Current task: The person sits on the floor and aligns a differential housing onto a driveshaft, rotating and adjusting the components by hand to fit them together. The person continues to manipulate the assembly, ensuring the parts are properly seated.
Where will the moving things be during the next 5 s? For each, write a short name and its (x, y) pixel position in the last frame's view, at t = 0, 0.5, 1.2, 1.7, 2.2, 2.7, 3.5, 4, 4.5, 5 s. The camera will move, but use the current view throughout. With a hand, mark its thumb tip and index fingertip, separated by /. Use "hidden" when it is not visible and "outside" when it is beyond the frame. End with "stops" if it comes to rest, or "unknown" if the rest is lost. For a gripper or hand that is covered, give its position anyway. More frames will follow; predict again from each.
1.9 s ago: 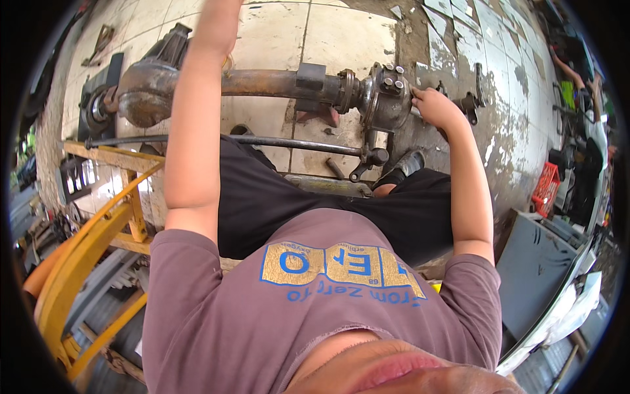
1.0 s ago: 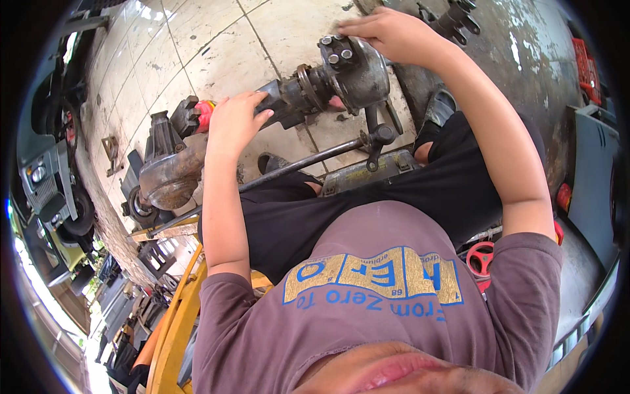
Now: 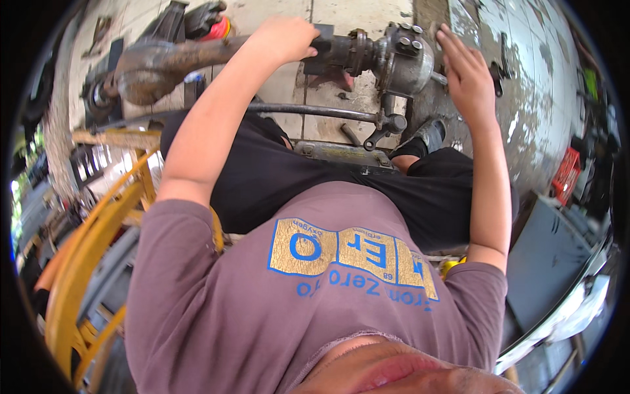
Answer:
brown sandpaper strip: (440, 39) (445, 54) (444, 65) (441, 67) (441, 64) (442, 65) (437, 59) stops
left hand: (310, 53)/(311, 36) (315, 54)/(305, 46) (316, 54)/(306, 48) (315, 55)/(303, 47) (313, 53)/(311, 42) (312, 53)/(310, 42) (314, 53)/(314, 40) (313, 53)/(312, 41) (308, 54)/(310, 40) (310, 49)/(305, 44)
right hand: (449, 60)/(434, 35) (454, 58)/(446, 39) (440, 67)/(434, 44) (435, 67)/(435, 46) (438, 67)/(436, 49) (435, 66)/(431, 49) (433, 63)/(431, 46) (431, 63)/(433, 47) (434, 64)/(431, 46) (436, 62)/(436, 47)

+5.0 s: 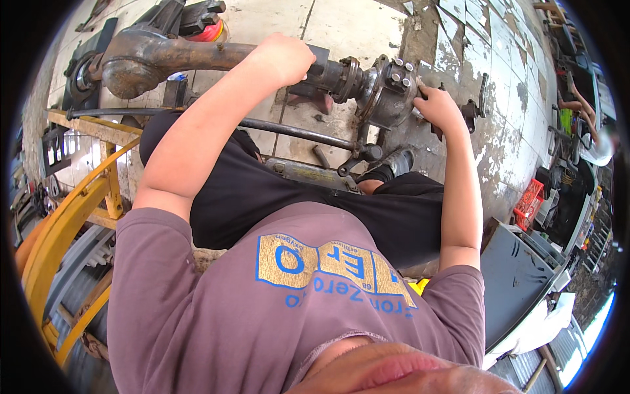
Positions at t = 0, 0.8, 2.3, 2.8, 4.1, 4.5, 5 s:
brown sandpaper strip: (420, 93) (421, 94) (418, 105) (419, 96) (424, 92) (419, 90) (418, 94)

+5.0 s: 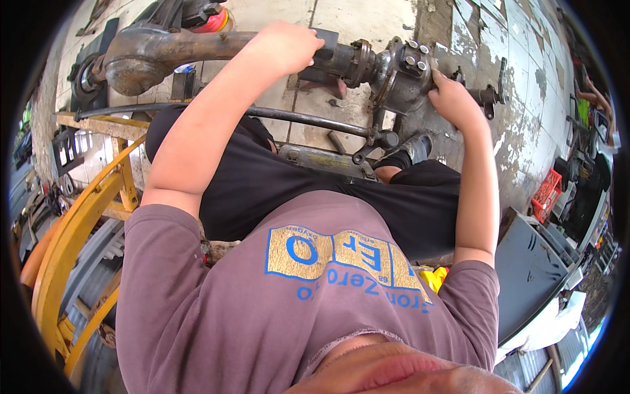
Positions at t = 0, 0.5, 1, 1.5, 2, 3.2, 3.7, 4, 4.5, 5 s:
brown sandpaper strip: (434, 75) (441, 53) (436, 69) (415, 49) (417, 42) (428, 65) (430, 63) (431, 65) (430, 68) (431, 70)
right hand: (434, 89)/(433, 70) (443, 80)/(441, 47) (438, 85)/(434, 58) (429, 91)/(420, 57) (426, 79)/(420, 44) (433, 79)/(426, 57) (436, 77)/(428, 58) (440, 79)/(429, 61) stops

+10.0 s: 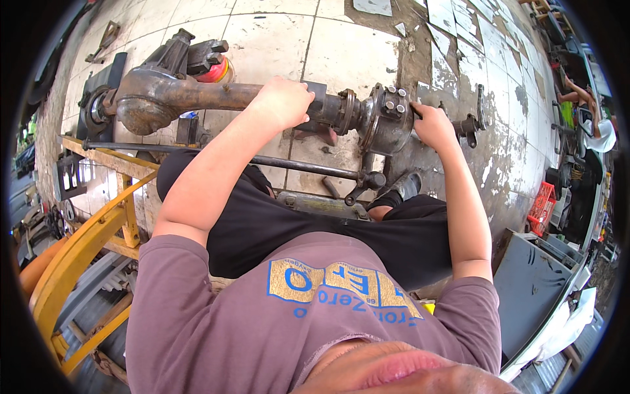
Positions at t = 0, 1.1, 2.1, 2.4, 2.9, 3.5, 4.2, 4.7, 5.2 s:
brown sandpaper strip: (415, 111) (411, 110) (397, 80) (407, 92) (409, 95) (405, 100) (401, 102) (411, 110) (408, 75)
right hand: (422, 121)/(413, 102) (419, 120)/(410, 101) (424, 111)/(409, 84) (427, 115)/(412, 90) (422, 118)/(407, 93) (415, 117)/(401, 93) (408, 127)/(399, 103) (419, 132)/(411, 116) (428, 109)/(413, 84)

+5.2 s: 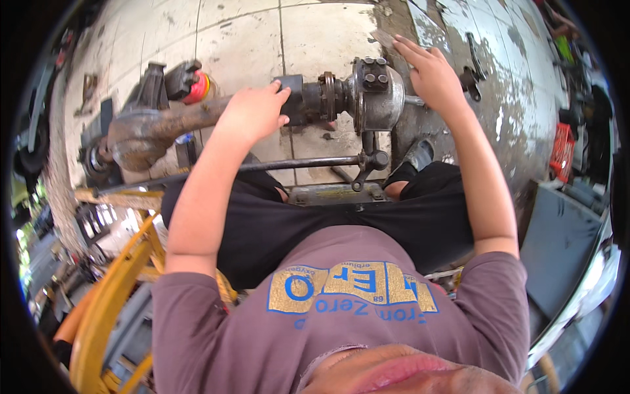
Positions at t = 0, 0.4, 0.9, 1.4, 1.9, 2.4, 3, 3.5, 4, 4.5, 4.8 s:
brown sandpaper strip: (385, 40) (407, 66) (380, 55) (400, 57) (411, 66) (422, 85) (409, 85) (405, 79) (407, 82) (409, 90) (362, 89)
left hand: (283, 118)/(285, 89) (287, 118)/(288, 89) (289, 120)/(289, 93) (288, 120)/(288, 95) (289, 119)/(288, 95) (288, 119)/(288, 93) (287, 117)/(287, 93) (288, 111)/(283, 96) (284, 112)/(284, 93) (333, 93)/(338, 48) (353, 107)/(353, 80)
right hand: (417, 71)/(393, 48) (427, 82)/(406, 62) (420, 79)/(399, 52) (422, 74)/(395, 46) (426, 74)/(396, 46) (440, 92)/(426, 69) (416, 96)/(403, 66) (415, 91)/(400, 65) (425, 93)/(404, 74) (415, 97)/(394, 65) (389, 89)/(383, 38)

